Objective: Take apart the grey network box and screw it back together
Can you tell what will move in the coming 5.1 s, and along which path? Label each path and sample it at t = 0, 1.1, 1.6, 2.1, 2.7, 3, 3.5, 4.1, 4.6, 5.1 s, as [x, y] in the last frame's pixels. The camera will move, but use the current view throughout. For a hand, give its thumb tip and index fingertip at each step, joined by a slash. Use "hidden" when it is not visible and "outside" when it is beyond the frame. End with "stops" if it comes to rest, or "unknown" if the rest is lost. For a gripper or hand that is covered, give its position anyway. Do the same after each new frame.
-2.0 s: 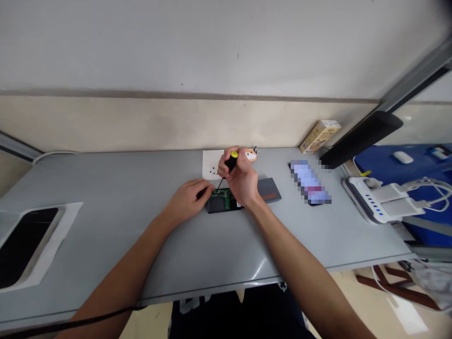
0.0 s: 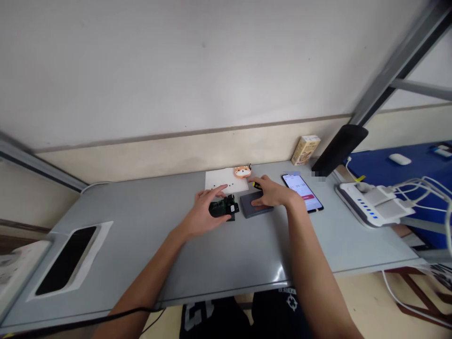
black and yellow screwdriver: [258, 186] hidden hidden outside [259, 203] stops
green circuit board: [225, 205] [236, 234] [236, 234] [236, 234] [239, 232] [239, 232] [236, 231] [236, 231] [239, 232] [235, 229]
left hand: [227, 215]/[226, 186] [208, 207]/[211, 209] [206, 206]/[209, 209] [209, 205]/[211, 207] [246, 240]/[247, 230] [238, 227]/[241, 221] [208, 204]/[211, 204] [207, 202]/[209, 203] [240, 239]/[245, 230] [205, 201]/[209, 204]

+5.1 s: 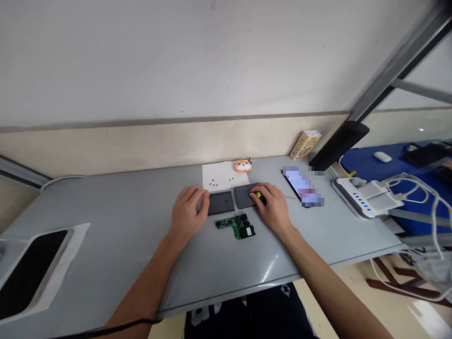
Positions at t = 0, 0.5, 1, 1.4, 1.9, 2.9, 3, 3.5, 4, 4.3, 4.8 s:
black and yellow screwdriver: [263, 198] [263, 198] [255, 228] [253, 232] [245, 185] [234, 201] [234, 201] [239, 193] [275, 168] [259, 164] [254, 167]
green circuit board: [239, 226] [239, 226] [238, 227] [237, 226] [227, 181] [221, 201] [221, 200] [224, 201] [225, 205] stops
left hand: [207, 197]/[210, 201] [206, 195]/[198, 206] [200, 195]/[202, 197] [198, 196]/[199, 195] [197, 201]/[202, 199] [201, 202]/[205, 199] [201, 202]/[205, 199] [202, 198]/[205, 193] [230, 210]/[234, 192] [229, 211]/[232, 195] [229, 211]/[233, 196]
right hand: [253, 195]/[251, 193] [254, 195]/[253, 194] [244, 231]/[241, 221] [243, 244]/[239, 227] [234, 196]/[234, 187] [226, 210]/[226, 201] [226, 211]/[226, 201] [233, 207]/[227, 184] [291, 150]/[275, 158] [270, 155]/[262, 162] [262, 160]/[256, 164]

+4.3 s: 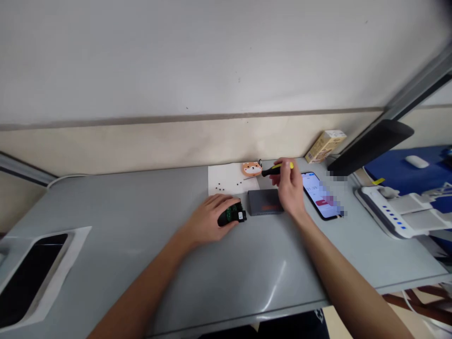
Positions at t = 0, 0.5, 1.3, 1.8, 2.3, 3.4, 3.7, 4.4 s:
black and yellow screwdriver: [273, 169] [266, 173] [267, 177] [264, 180] [270, 184] [261, 192] [260, 192] [257, 195]
left hand: [236, 221]/[241, 203] [236, 221]/[241, 204] [233, 210]/[233, 202] [230, 203]/[231, 204] [226, 199]/[229, 201] [236, 222]/[240, 201] stops
right hand: [287, 161]/[276, 167] [277, 165]/[268, 169] [281, 160]/[268, 172] [278, 163]/[264, 175] [287, 171]/[271, 179] [262, 182]/[259, 188] [265, 182]/[261, 188] [256, 189]/[255, 192]

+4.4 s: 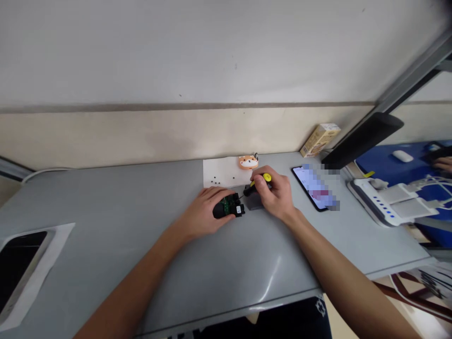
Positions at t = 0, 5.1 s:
black and yellow screwdriver: [254, 186] [247, 179]
left hand: [232, 214]/[236, 195] [19, 287]/[3, 269]
right hand: [253, 179]/[252, 183] [251, 166]/[244, 172]

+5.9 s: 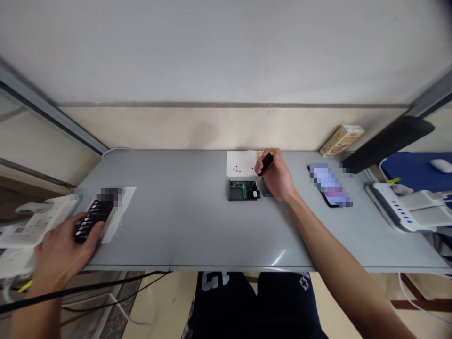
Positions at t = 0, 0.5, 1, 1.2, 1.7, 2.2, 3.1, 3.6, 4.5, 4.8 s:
left hand: [101, 221]/[88, 214] [98, 224]/[90, 215] [100, 204]/[97, 195] [102, 202]/[101, 194] [94, 204]/[95, 195] [79, 219]/[85, 209] unknown
right hand: [279, 148]/[265, 158] [278, 149]/[265, 158] [276, 151]/[263, 159] [276, 151]/[263, 159] [276, 151]/[263, 159] [270, 154]/[262, 161] stops

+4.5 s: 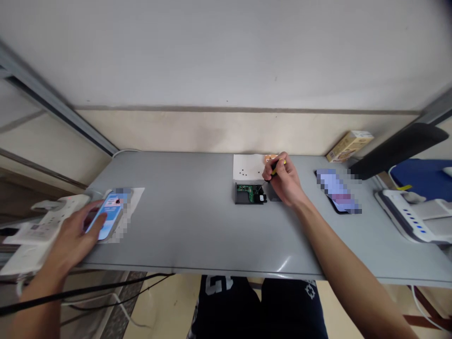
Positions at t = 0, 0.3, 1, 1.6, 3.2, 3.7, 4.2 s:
left hand: [106, 215]/[104, 203] [98, 228]/[94, 207] [101, 225]/[107, 212] [104, 223]/[109, 214] unknown

